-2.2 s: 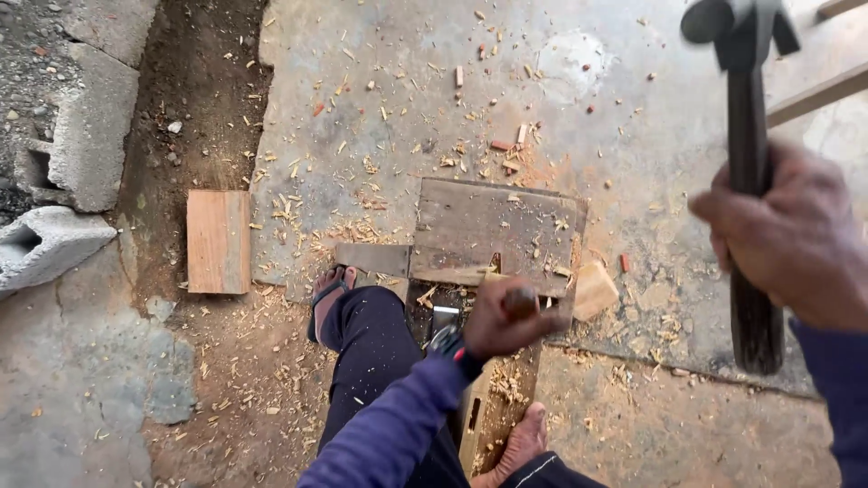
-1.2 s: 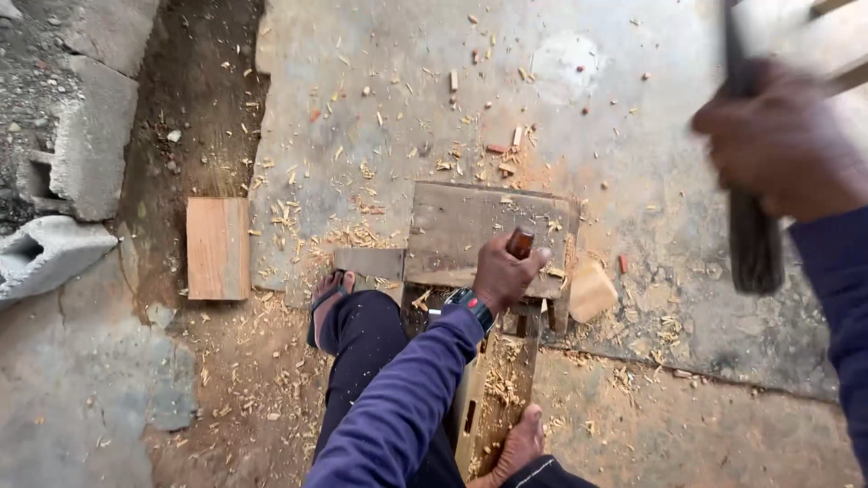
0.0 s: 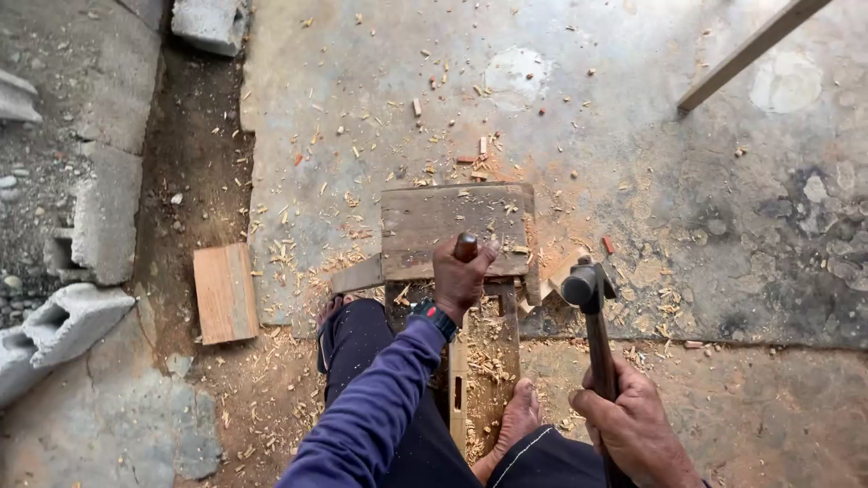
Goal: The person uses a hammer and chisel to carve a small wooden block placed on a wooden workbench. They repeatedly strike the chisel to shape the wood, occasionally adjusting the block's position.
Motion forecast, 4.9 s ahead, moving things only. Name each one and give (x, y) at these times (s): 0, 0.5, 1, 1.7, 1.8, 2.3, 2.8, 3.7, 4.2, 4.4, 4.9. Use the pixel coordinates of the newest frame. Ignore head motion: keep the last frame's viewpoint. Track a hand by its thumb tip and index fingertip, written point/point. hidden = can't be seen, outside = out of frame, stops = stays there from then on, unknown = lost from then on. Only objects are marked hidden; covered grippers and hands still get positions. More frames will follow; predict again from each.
left hand: (495, 244)/(480, 257) (514, 242)/(494, 253) (536, 249)/(519, 250) (516, 234)/(498, 240) (517, 231)/(498, 241) (506, 237)/(491, 243) (518, 278)/(506, 280) (482, 317)/(454, 289) (521, 288)/(494, 295) (513, 279)/(491, 287) (517, 290)/(490, 298)
right hand: (574, 396)/(586, 391) (572, 389)/(587, 386) (575, 301)/(579, 286) (582, 215)/(589, 203) (577, 206)/(582, 191) (540, 258)/(537, 248) (546, 276)/(556, 275) (614, 396)/(629, 388) (603, 390)/(618, 388) (605, 391)/(619, 389) (620, 374)/(614, 390)

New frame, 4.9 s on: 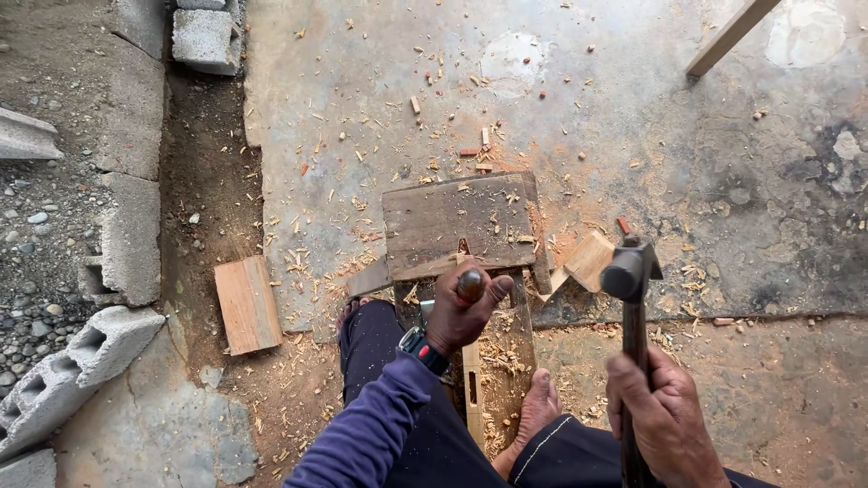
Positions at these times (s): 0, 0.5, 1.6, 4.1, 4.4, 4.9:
left hand: (507, 282)/(484, 293) (513, 345)/(506, 322) (460, 316)/(454, 320) (493, 252)/(479, 266) (486, 265)/(478, 271) (489, 269)/(486, 268)
right hand: (616, 359)/(614, 376) (529, 388)/(560, 395) (618, 425)/(606, 433) (581, 431)/(575, 430) (539, 360)/(549, 360) (471, 284)/(501, 286)

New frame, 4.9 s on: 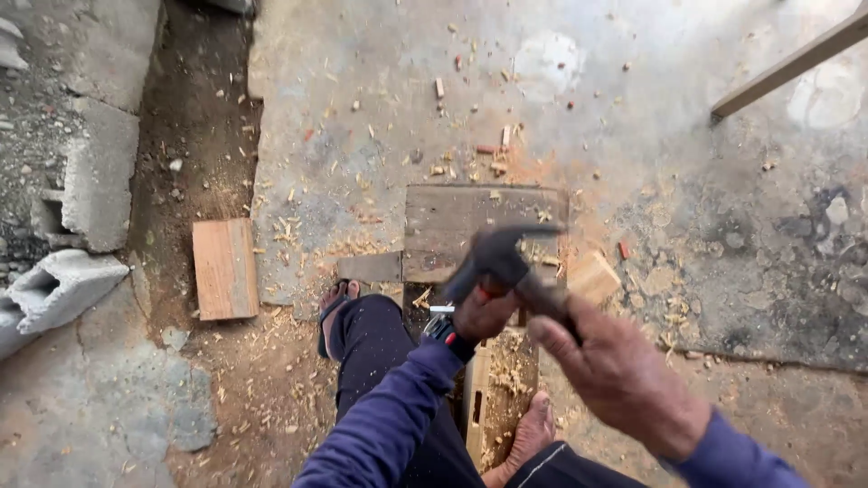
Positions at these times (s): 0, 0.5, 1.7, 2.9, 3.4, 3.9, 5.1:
left hand: (531, 293)/(527, 292) (533, 252)/(521, 256) (519, 249)/(511, 258) (530, 318)/(506, 327) (541, 314)/(526, 303) (549, 270)/(526, 277) (542, 261)/(520, 260)
right hand: (538, 324)/(563, 327) (556, 243)/(574, 260) (539, 249)/(560, 280) unknown

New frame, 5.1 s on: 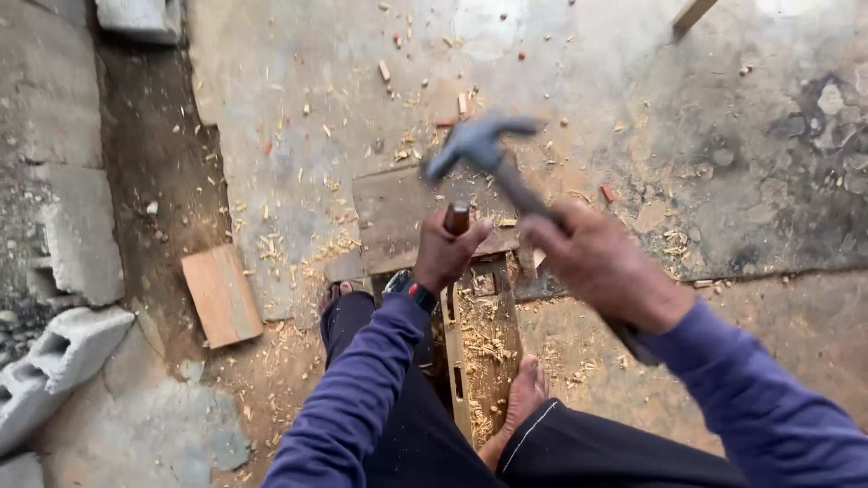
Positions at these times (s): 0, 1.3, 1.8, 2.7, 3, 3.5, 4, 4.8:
left hand: (486, 234)/(466, 238) (457, 162)/(439, 194) (417, 330)/(399, 334) (487, 306)/(471, 313) (522, 334)/(500, 335) (529, 353)/(507, 347) (515, 350)/(500, 340) (480, 339)/(456, 340)
right hand: (528, 229)/(543, 240) (462, 344)/(491, 339) (480, 301)/(496, 314) (548, 325)/(548, 326) (609, 368)/(591, 365) (676, 415)/(647, 398) (582, 418)/(579, 397) (564, 396)/(579, 402)

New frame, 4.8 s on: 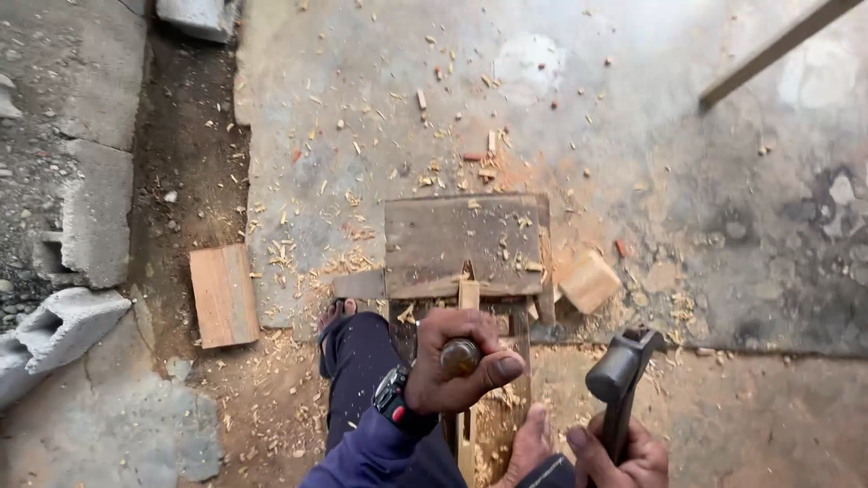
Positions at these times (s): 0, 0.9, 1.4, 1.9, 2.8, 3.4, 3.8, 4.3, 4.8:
left hand: (517, 370)/(488, 366) (497, 383)/(485, 383) (515, 377)/(501, 374) (499, 277)/(486, 293) (526, 263)/(502, 279) (505, 236)/(484, 255) (501, 262)/(489, 267) (574, 265)/(538, 256) (468, 354)/(464, 345)
right hand: (575, 433)/(590, 440) (603, 456)/(595, 438) (540, 460)/(553, 438) (557, 447)/(542, 443) (592, 434)/(574, 449) (594, 170)/(591, 202) (503, 287)/(517, 316) (650, 406)/(618, 429) (649, 434)/(612, 449)

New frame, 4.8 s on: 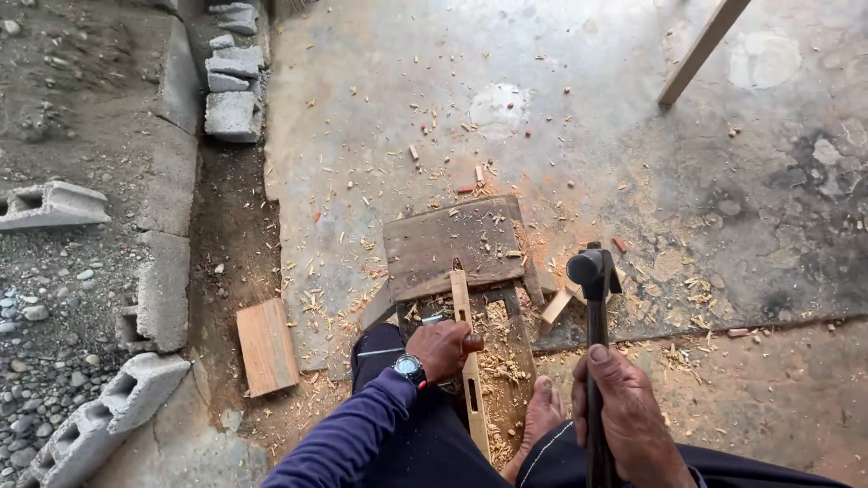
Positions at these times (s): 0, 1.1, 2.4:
left hand: (465, 347)/(460, 340) (479, 266)/(470, 273) (457, 268)/(451, 280)
right hand: (598, 349)/(579, 378) (585, 349)/(569, 376) (543, 381)/(529, 369)

